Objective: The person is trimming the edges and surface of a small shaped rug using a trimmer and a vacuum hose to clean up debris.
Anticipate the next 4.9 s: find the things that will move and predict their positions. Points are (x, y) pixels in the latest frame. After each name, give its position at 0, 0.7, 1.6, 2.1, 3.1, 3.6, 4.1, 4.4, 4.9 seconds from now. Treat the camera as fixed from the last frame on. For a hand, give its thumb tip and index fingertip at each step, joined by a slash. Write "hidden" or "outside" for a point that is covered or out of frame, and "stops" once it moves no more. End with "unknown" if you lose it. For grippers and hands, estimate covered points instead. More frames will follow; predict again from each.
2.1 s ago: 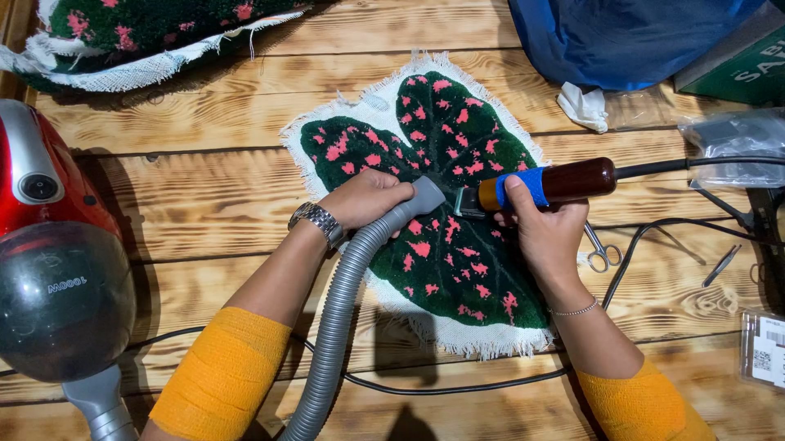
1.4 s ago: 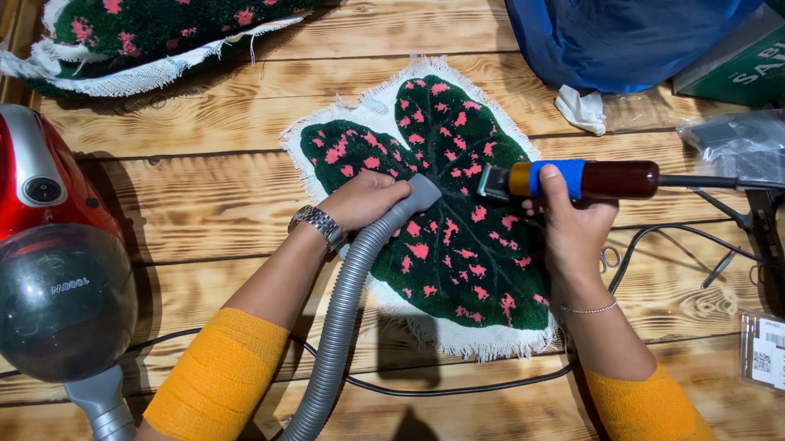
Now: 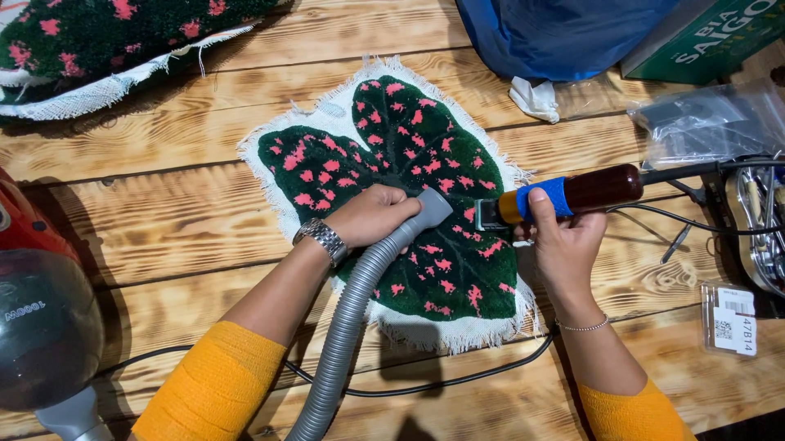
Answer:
electric trimmer with blue tape: (559, 197) (562, 197) (551, 196) (540, 190) (591, 202) (579, 198) (563, 203) (584, 195) (596, 205)
grey ribbed vacuum hose with nozzle: (352, 298) (349, 296) (345, 291) (342, 290) (359, 286) (346, 286) (353, 300) (342, 295) (359, 313)
left hand: (420, 205)/(411, 228) (419, 207)/(401, 229) (410, 200)/(394, 223) (404, 198)/(388, 221) (412, 184)/(406, 210) (408, 194)/(392, 215) (449, 223)/(461, 231) (427, 204)/(425, 221) (445, 229)/(431, 249)
right hand: (537, 191)/(545, 195) (540, 191)/(553, 193) (526, 188)/(543, 188) (515, 185)/(536, 182) (582, 186)/(578, 193) (583, 188)/(570, 193) (579, 190)/(551, 189) (585, 185)/(573, 189) (571, 198)/(590, 195)

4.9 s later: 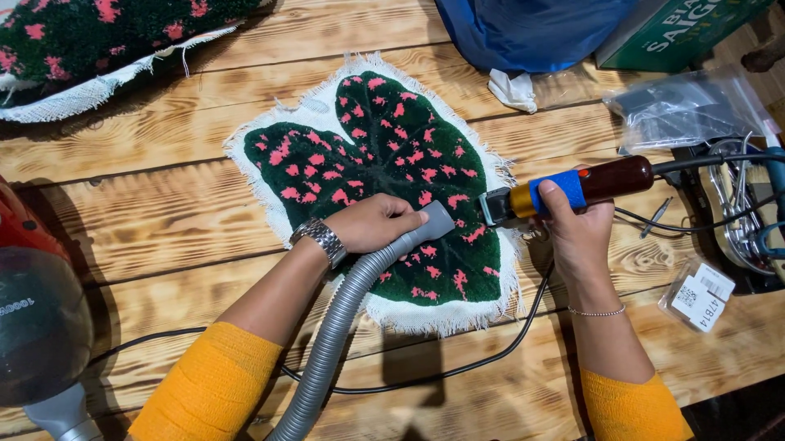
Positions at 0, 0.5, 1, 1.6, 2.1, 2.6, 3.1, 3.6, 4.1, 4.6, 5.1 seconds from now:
electric trimmer with blue tape: (569, 189) (558, 185) (558, 184) (542, 184) (547, 184) (535, 188) (544, 188) (529, 191) (534, 191) (518, 194) (562, 185)
grey ribbed vacuum hose with nozzle: (345, 303) (346, 303) (345, 305) (337, 307) (332, 308) (334, 308) (333, 309) (333, 309) (333, 309) (333, 310) (362, 310)
left hand: (426, 218)/(414, 239) (425, 218)/(418, 241) (423, 221)/(419, 243) (418, 223)/(410, 248) (413, 225)/(405, 249) (415, 225)/(407, 249) (415, 225)/(410, 248) (414, 224)/(409, 248) (412, 224)/(407, 247) (412, 224)/(407, 249) (440, 226)/(426, 250)
right hand: (545, 183)/(564, 180) (536, 179)/(550, 179) (537, 178)/(551, 175) (516, 183)/(528, 181) (521, 180)/(532, 180) (507, 185)/(523, 182) (514, 182)/(525, 186) (499, 189)/(516, 188) (505, 183)/(518, 185) (487, 190)/(503, 189) (554, 165)/(554, 174)

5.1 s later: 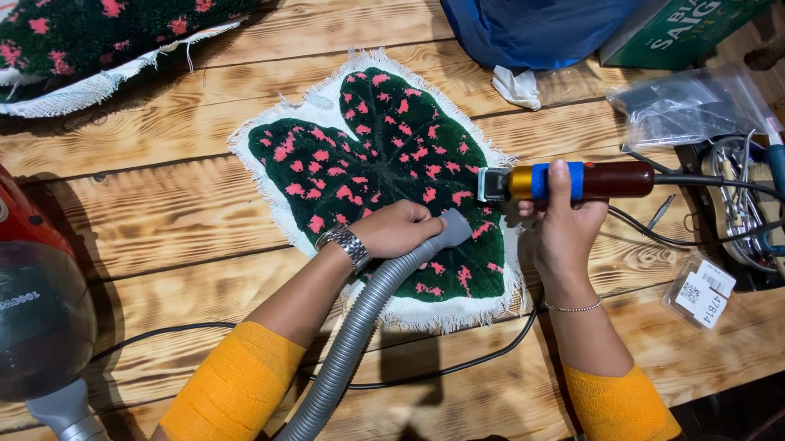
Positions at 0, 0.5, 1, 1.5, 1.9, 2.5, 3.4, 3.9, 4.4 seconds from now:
electric trimmer with blue tape: (567, 181) (586, 190) (577, 199) (571, 197) (561, 192) (569, 195) (567, 197) (551, 190) (571, 192)
grey ribbed vacuum hose with nozzle: (367, 306) (347, 290) (367, 294) (367, 293) (365, 292) (361, 292) stops
left hand: (444, 223)/(431, 247) (416, 194)/(397, 215) (443, 206)/(433, 228) (442, 203)/(435, 224) (440, 203)/(431, 225) (435, 202)/(428, 224) (435, 203)/(428, 225) (430, 200)/(425, 223) (428, 200)/(421, 222)
right hand: (559, 162)/(559, 171) (563, 179)/(589, 179) (560, 187)/(563, 195) (552, 185)/(554, 193) (543, 182)/(558, 185) (547, 184)/(561, 187) (544, 188)/(567, 187) (523, 185)/(545, 183) (548, 181)/(571, 182)

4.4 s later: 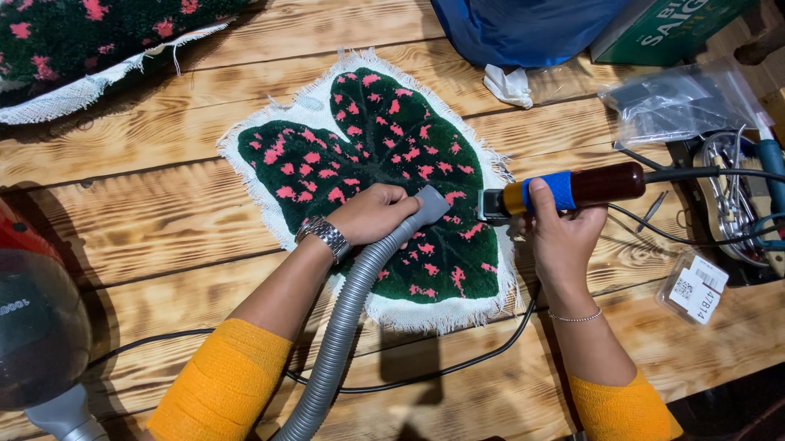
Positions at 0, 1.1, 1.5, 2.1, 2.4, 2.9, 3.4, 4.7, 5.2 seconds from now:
electric trimmer with blue tape: (563, 191) (546, 182) (561, 187) (544, 179) (551, 178) (538, 171) (539, 167) (594, 175) (582, 175)
grey ribbed vacuum hose with nozzle: (350, 296) (353, 296) (354, 295) (354, 296) (353, 293) (353, 292) (353, 292) (395, 292) (376, 291)
right hand: (540, 180)/(563, 181) (525, 171)/(548, 175) (542, 174)/(565, 181) (522, 168)/(544, 172) (530, 166)/(552, 171) (514, 160)/(538, 160) (515, 155)/(539, 157) (584, 156)/(593, 165) (576, 157)/(576, 165)

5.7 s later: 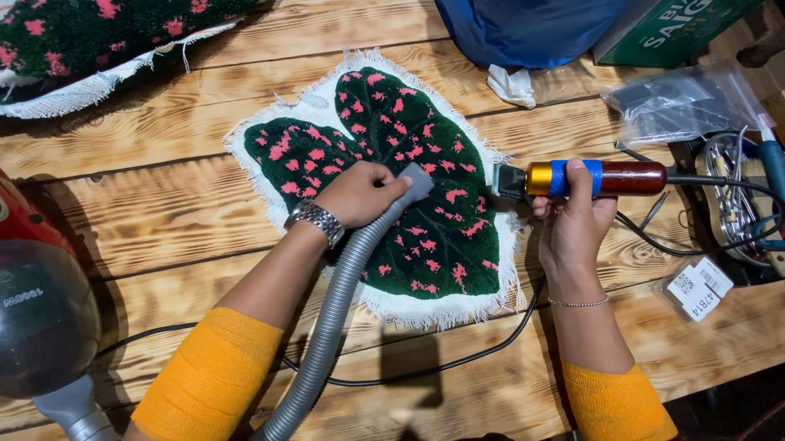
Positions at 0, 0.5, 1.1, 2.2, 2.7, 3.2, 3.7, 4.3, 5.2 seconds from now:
electric trimmer with blue tape: (583, 178) (580, 176) (508, 162) (495, 156) (486, 155) (463, 181) (467, 176) (562, 156) (538, 152)
grey ribbed vacuum hose with nozzle: (343, 284) (311, 288) (322, 297) (280, 301) (298, 308) (302, 314) (309, 311) (337, 284) (353, 282)
left hand: (409, 182)/(393, 203) (379, 192)/(360, 214) (399, 203)/(410, 207) (317, 176)/(318, 196) (339, 189)/(338, 205) (385, 205)/(373, 216) (375, 201)/(364, 220) (350, 171)/(345, 196) (351, 171)/(345, 198)
right hand: (580, 160)/(577, 168) (580, 159)/(573, 165) (521, 140)/(497, 154) (523, 119)/(494, 136) (498, 128)/(486, 138) (441, 170)/(459, 154) (463, 157)/(468, 156) (548, 143)/(566, 158) (440, 138)/(469, 108)

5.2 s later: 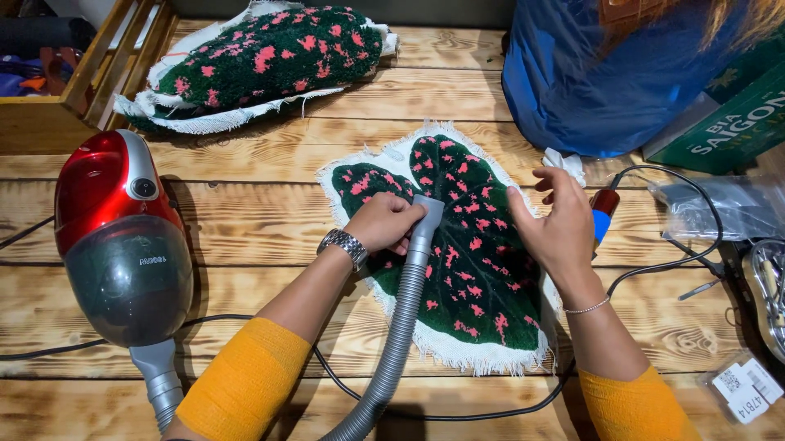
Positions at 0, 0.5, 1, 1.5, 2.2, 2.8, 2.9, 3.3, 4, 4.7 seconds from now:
grey ribbed vacuum hose with nozzle: (407, 306) (429, 313) (421, 305) (446, 307) (444, 305) (484, 325) (461, 319) (455, 342) (448, 342) (481, 340)
left hand: (425, 209)/(414, 231) (419, 196)/(413, 220) (388, 220)/(341, 158) (390, 223)/(334, 159) (386, 207)/(332, 156) (376, 194)/(331, 155) (368, 189)/(330, 154) (367, 188)/(330, 153) (368, 188)/(331, 154) (405, 196)/(390, 156)
right hand: (509, 193)/(538, 173) (418, 241)/(434, 195) (391, 184)/(391, 170) (413, 202)/(405, 190) (420, 184)/(416, 169) (437, 223)/(432, 210) (421, 207)/(415, 198) (405, 241)/(399, 226) (398, 242)/(399, 225) (455, 230)/(454, 219)

